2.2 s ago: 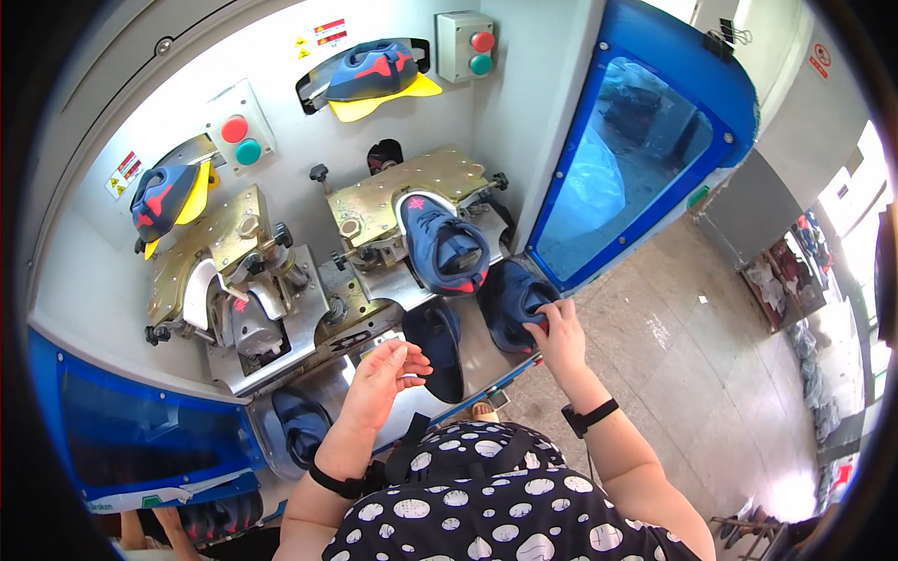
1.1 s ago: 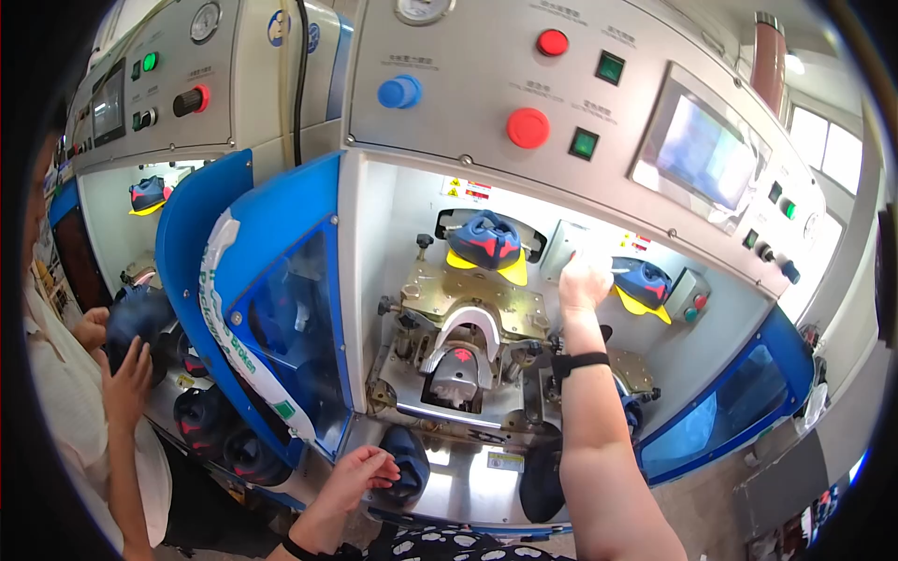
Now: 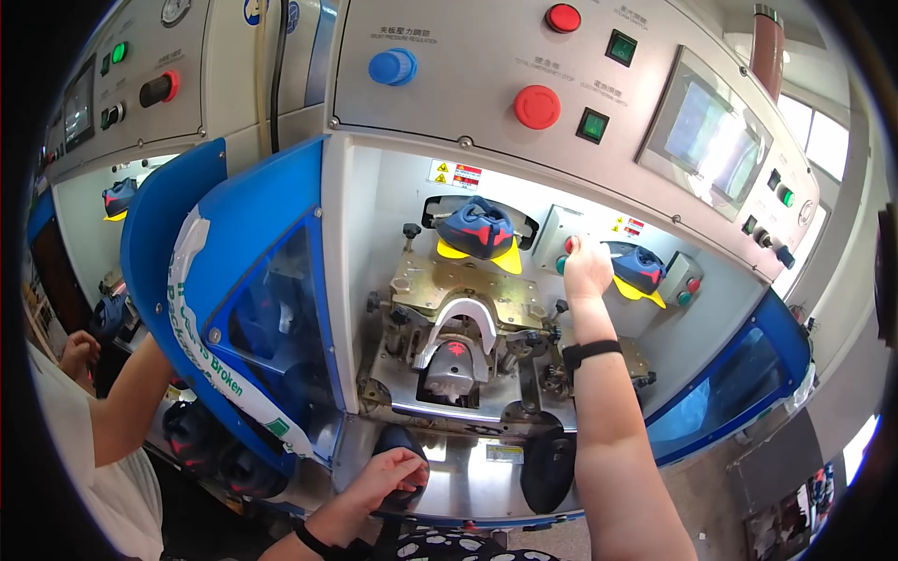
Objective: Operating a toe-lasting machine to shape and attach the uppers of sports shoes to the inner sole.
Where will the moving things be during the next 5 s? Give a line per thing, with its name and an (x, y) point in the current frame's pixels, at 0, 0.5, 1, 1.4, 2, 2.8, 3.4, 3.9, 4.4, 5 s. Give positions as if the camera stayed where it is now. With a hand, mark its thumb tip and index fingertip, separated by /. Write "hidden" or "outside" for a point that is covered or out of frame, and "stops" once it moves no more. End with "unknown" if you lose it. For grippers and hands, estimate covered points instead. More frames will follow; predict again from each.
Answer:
navy shoe upper with red accents: (476, 229) (468, 220) (443, 401) (447, 378) (443, 376) (442, 385) stops
navy shoe upper with red accents: (547, 468) (547, 468) (547, 468) (547, 468) (547, 468) (547, 468) (543, 463) (516, 499) (468, 394) (482, 225)
left hand: (417, 460)/(424, 465) (442, 466)/(448, 473) (399, 451)/(420, 454) (424, 404)/(436, 412) (421, 402)/(433, 413) (416, 410)/(430, 423) (430, 450)/(443, 470) (497, 460)/(512, 474) (439, 403)/(446, 383) (368, 433)/(383, 424)
right hand: (573, 237)/(573, 242) (480, 235)/(488, 224) (433, 462)/(445, 452) (442, 421)/(451, 413) (442, 412)/(456, 395) (419, 407)/(443, 366) (560, 466)/(572, 465) (562, 484)/(561, 466) (496, 477)/(502, 454) (505, 257)/(516, 234)

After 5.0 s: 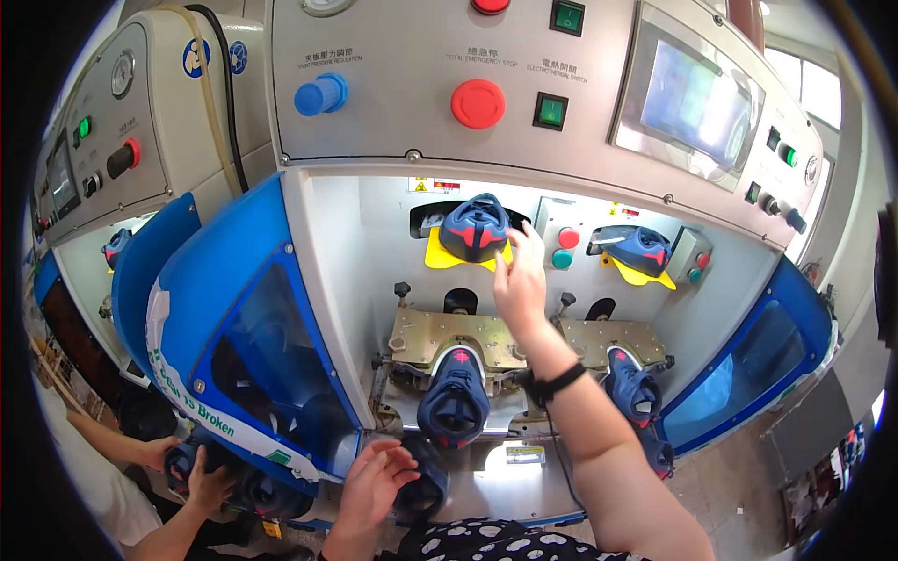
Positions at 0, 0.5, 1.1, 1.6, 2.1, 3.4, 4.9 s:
navy shoe upper with red accents: (455, 397) (455, 397) (455, 397) (455, 397) (455, 397) (455, 397) (584, 461)
navy shoe upper with red accents: (654, 452) (654, 452) (654, 452) (654, 452) (654, 452) (654, 452) (611, 470)
navy shoe upper with red accents: (420, 482) (420, 482) (420, 482) (420, 482) (434, 431) (512, 420) (587, 461)
navy shoe upper with red accents: (633, 388) (633, 388) (633, 388) (633, 388) (633, 388) (633, 388) (621, 482)
left hand: (380, 453)/(394, 443) (404, 456)/(418, 457) (404, 447)/(403, 446) (412, 502)/(385, 480) (400, 459)/(401, 439) (457, 458)/(428, 414) (539, 462)/(539, 463)
right hand: (505, 262)/(513, 237) (555, 329)/(546, 319) (506, 512)/(506, 491) (474, 536)/(467, 500) (481, 534)/(464, 500) (576, 505)/(593, 501) (648, 464)/(633, 481)

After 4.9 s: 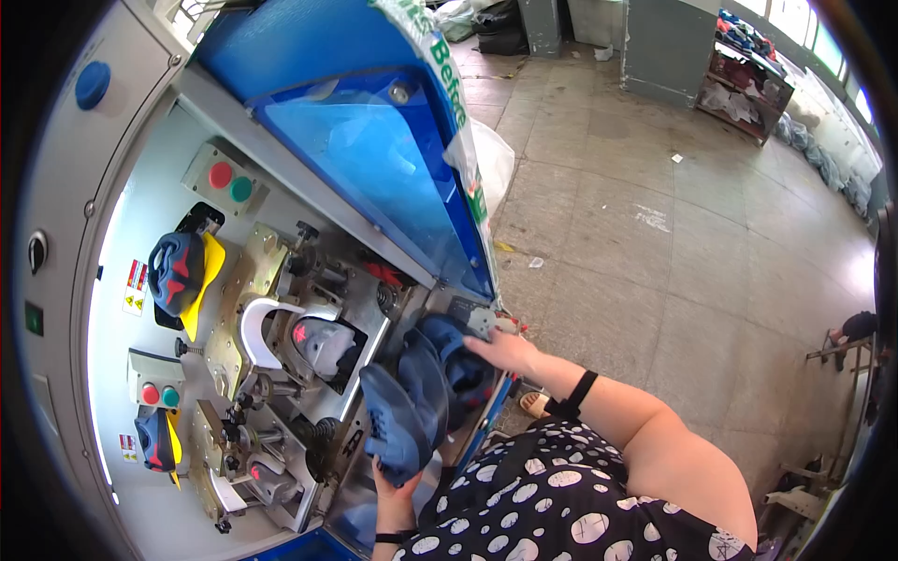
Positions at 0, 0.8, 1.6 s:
navy shoe upper with red accents: (424, 381) (424, 429) (757, 457)
navy shoe upper with red accents: (459, 353) (455, 409) (786, 481)
navy shoe upper with red accents: (394, 425) (415, 461) (738, 498)
navy shoe upper with red accents: (464, 379) (461, 427) (779, 479)
left hand: (374, 456)/(392, 432) (468, 445)/(495, 418) (723, 508)/(737, 475)
right hand: (468, 338)/(490, 342) (467, 462)/(468, 416) (754, 505)/(763, 478)

